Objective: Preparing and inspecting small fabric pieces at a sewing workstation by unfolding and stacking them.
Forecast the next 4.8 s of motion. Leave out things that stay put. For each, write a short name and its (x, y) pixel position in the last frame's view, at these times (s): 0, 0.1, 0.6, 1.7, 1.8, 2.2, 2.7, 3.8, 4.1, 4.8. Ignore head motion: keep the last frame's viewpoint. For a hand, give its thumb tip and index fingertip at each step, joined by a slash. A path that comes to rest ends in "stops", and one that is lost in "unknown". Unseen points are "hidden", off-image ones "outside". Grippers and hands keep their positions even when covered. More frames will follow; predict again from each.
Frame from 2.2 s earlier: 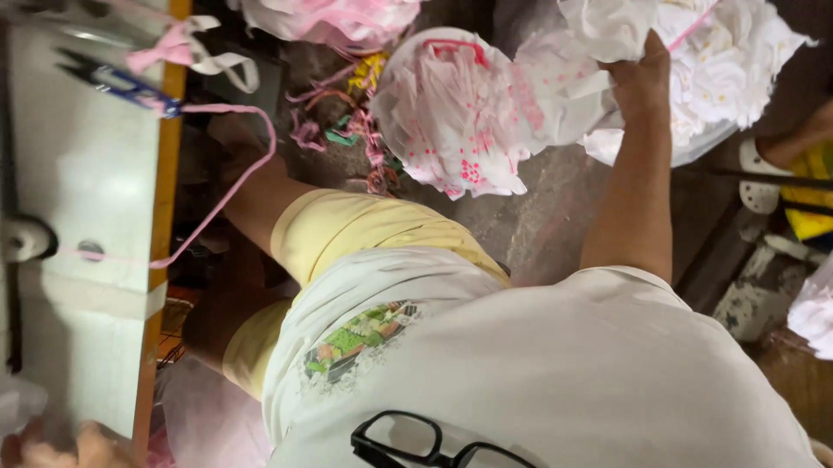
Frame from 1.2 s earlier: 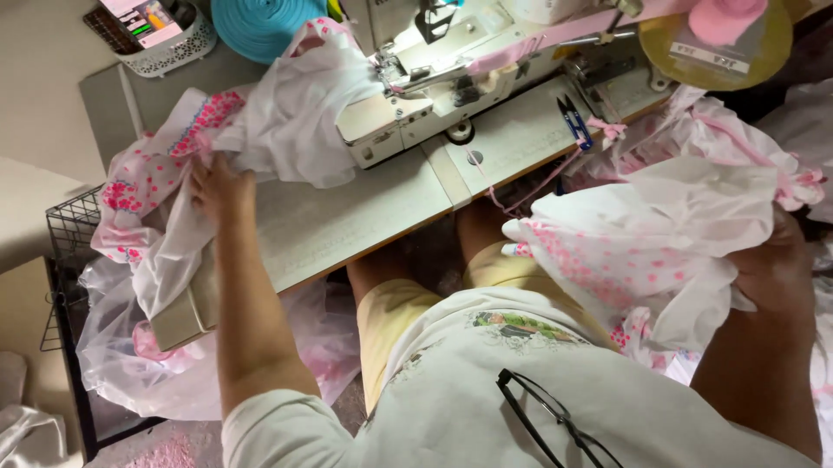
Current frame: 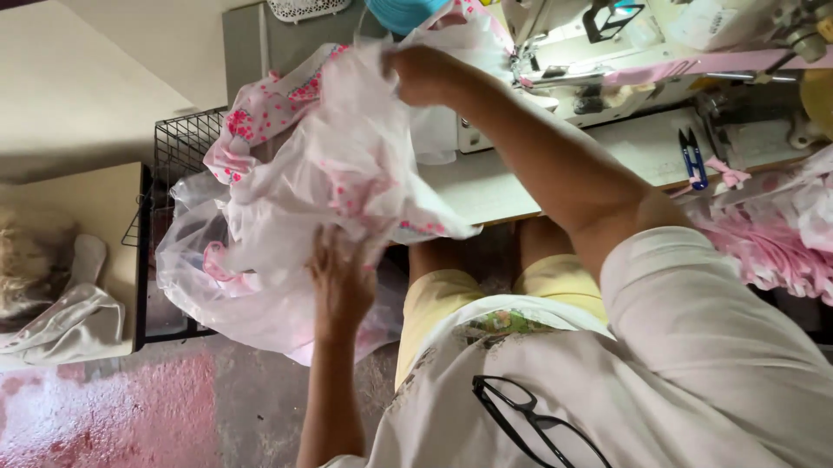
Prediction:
white garment piece with pink flower print: (345, 169) (350, 173) (325, 163) (324, 171) (310, 168) (286, 148) (385, 176) (412, 155) (411, 165) (444, 131)
left hand: (360, 263)/(364, 226) (378, 263)/(379, 238) (328, 208)/(332, 173) (272, 165)/(275, 145) (266, 171)/(273, 158) (138, 118)/(136, 111) (356, 190)/(357, 174) (508, 91)/(521, 81) (525, 108)/(529, 74) (418, 143)/(422, 128)
right hand: (405, 86)/(412, 89) (422, 105)/(428, 106) (404, 141)/(397, 138) (390, 147)/(383, 109) (357, 147)/(348, 100) (368, 90)/(361, 77) (489, 242)/(477, 219) (541, 171)/(549, 176) (563, 168)/(561, 174) (533, 115)/(525, 102)

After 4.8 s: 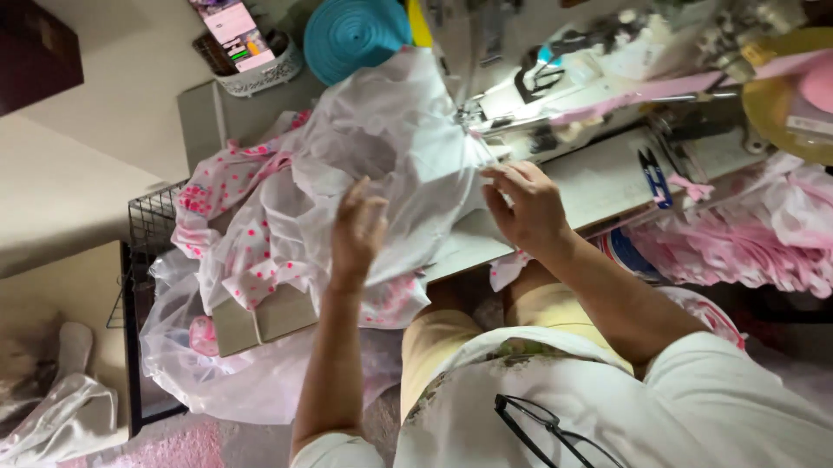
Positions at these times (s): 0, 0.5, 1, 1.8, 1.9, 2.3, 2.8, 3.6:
white garment piece with pink flower print: (410, 189) (401, 216) (401, 216) (401, 216) (401, 216) (401, 195) (404, 189) (412, 155)
left hand: (381, 218)/(382, 203) (302, 158)/(305, 147) (292, 159)/(299, 148) (294, 157)/(301, 146) (295, 156)/(300, 145) (267, 170)/(266, 153) (463, 229)/(465, 203) (415, 143)/(408, 116)
right hand: (485, 185)/(475, 175) (295, 61)/(269, 41) (285, 40)/(240, 25) (268, 43)/(230, 29) (252, 39)/(223, 25) (402, 196)/(402, 204) (506, 184)/(505, 189) (488, 183)/(490, 190)

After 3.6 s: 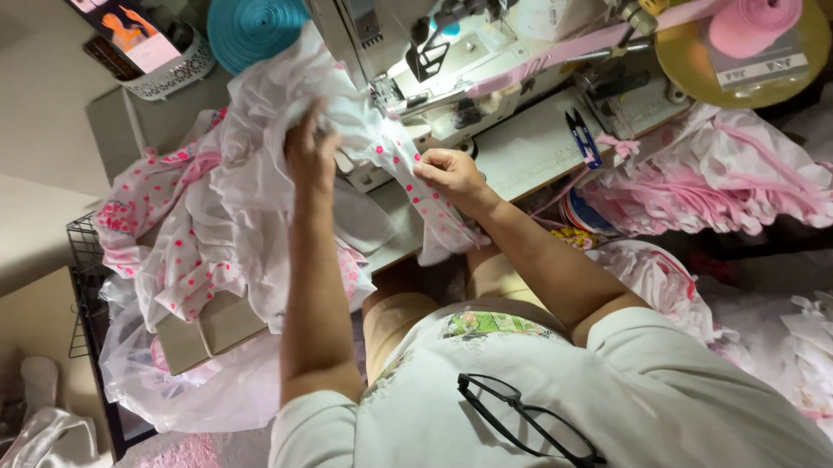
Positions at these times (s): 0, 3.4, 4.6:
white garment piece with pink flower print: (351, 143) (283, 117) (338, 148)
left hand: (337, 135)/(325, 107) (209, 162)/(213, 142) (427, 234)/(416, 186)

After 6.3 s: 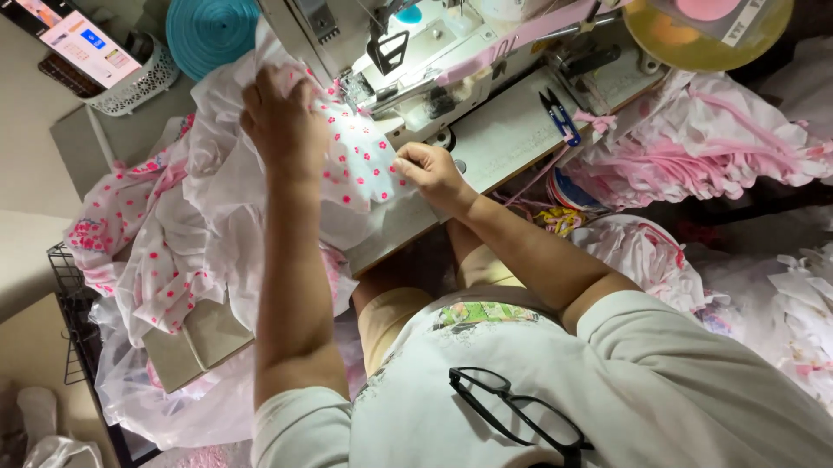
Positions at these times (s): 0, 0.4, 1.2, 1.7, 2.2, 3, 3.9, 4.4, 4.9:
white garment piece with pink flower print: (319, 137) (288, 111) (274, 126) (306, 146) (207, 202) (334, 179) (353, 154) (356, 157) (349, 159)
left hand: (315, 107)/(313, 96) (353, 138)/(327, 108) (288, 176)/(291, 167) (278, 176)/(280, 178) (287, 242)/(304, 230) (346, 150)/(344, 140) (329, 126)/(326, 111) (404, 214)/(394, 185) (356, 156)/(338, 120)
right hand: (398, 162)/(395, 169) (392, 157)/(377, 134) (385, 171)/(370, 158) (412, 222)/(412, 219) (243, 229)/(218, 208) (378, 217)/(374, 212) (427, 160)/(432, 163) (438, 193)/(440, 195) (420, 195)/(423, 198)

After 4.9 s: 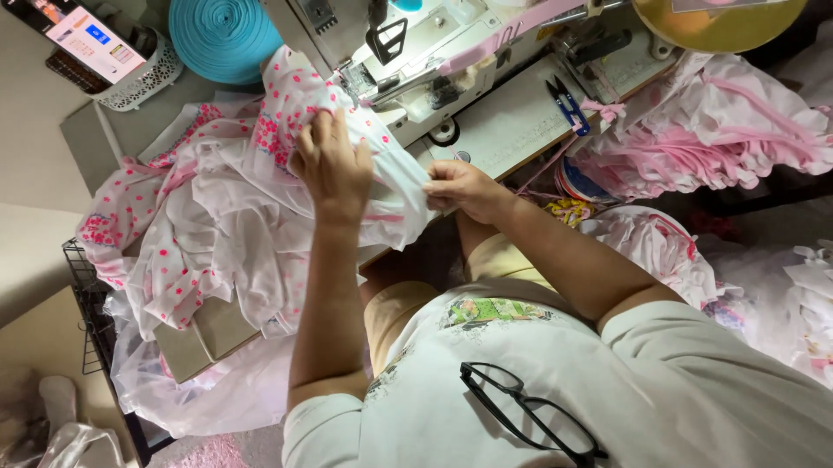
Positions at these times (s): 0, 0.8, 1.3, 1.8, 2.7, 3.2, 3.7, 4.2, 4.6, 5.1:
white garment piece with pink flower print: (351, 149) (348, 136) (346, 143) (306, 99) (305, 118) stops
left hand: (359, 146)/(340, 110) (404, 218)/(361, 167) (369, 200)/(381, 177) (304, 114)/(316, 91) (115, 53)/(80, 24) (108, 46)/(67, 7) (105, 53)/(69, 15) (109, 70)/(57, 45) (137, 95)/(96, 68) (162, 115)/(149, 85)
right hand: (423, 185)/(426, 189) (422, 205)/(414, 167) (428, 174)/(411, 156) (375, 118)/(372, 121) (429, 171)/(426, 164) stops

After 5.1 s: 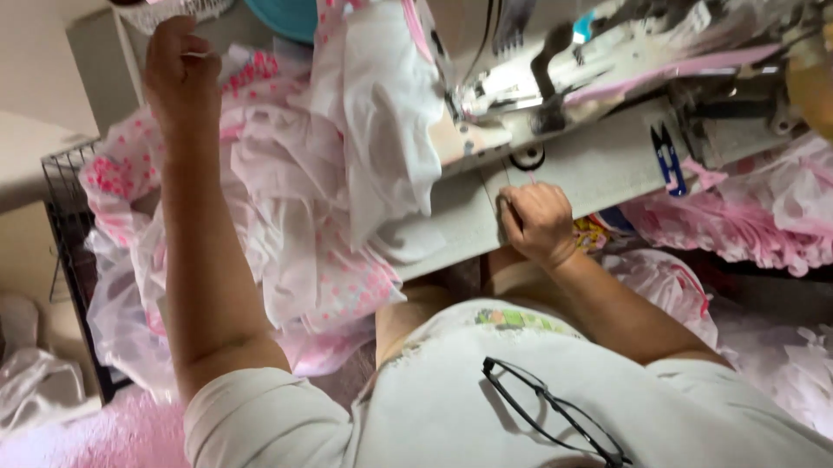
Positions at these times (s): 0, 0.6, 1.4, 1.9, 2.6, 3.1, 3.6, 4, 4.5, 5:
white garment piece with pink flower print: (377, 117) (294, 113) (321, 124) stops
white garment piece with pink flower print: (299, 234) (284, 245) (277, 268) (242, 397) (280, 330) (342, 261) (358, 251) (380, 227) (392, 225) (421, 151)
left hand: (206, 65)/(197, 26) (318, 268)/(312, 251) (193, 276)/(168, 228) outside/(70, 455) (59, 299)/(60, 270) (341, 219)/(359, 199) (349, 134)/(352, 148) (417, 122)/(422, 107) (476, 144)/(463, 107) (382, 182)/(372, 159)
right hand: (505, 201)/(501, 197) (295, 108)/(305, 75) (334, 210)/(324, 210) (288, 262)/(291, 266) (460, 331)/(418, 290) (446, 296)/(460, 293) (422, 250)/(417, 231) (479, 214)/(485, 223) (522, 219)/(517, 226) (501, 213)/(497, 221)

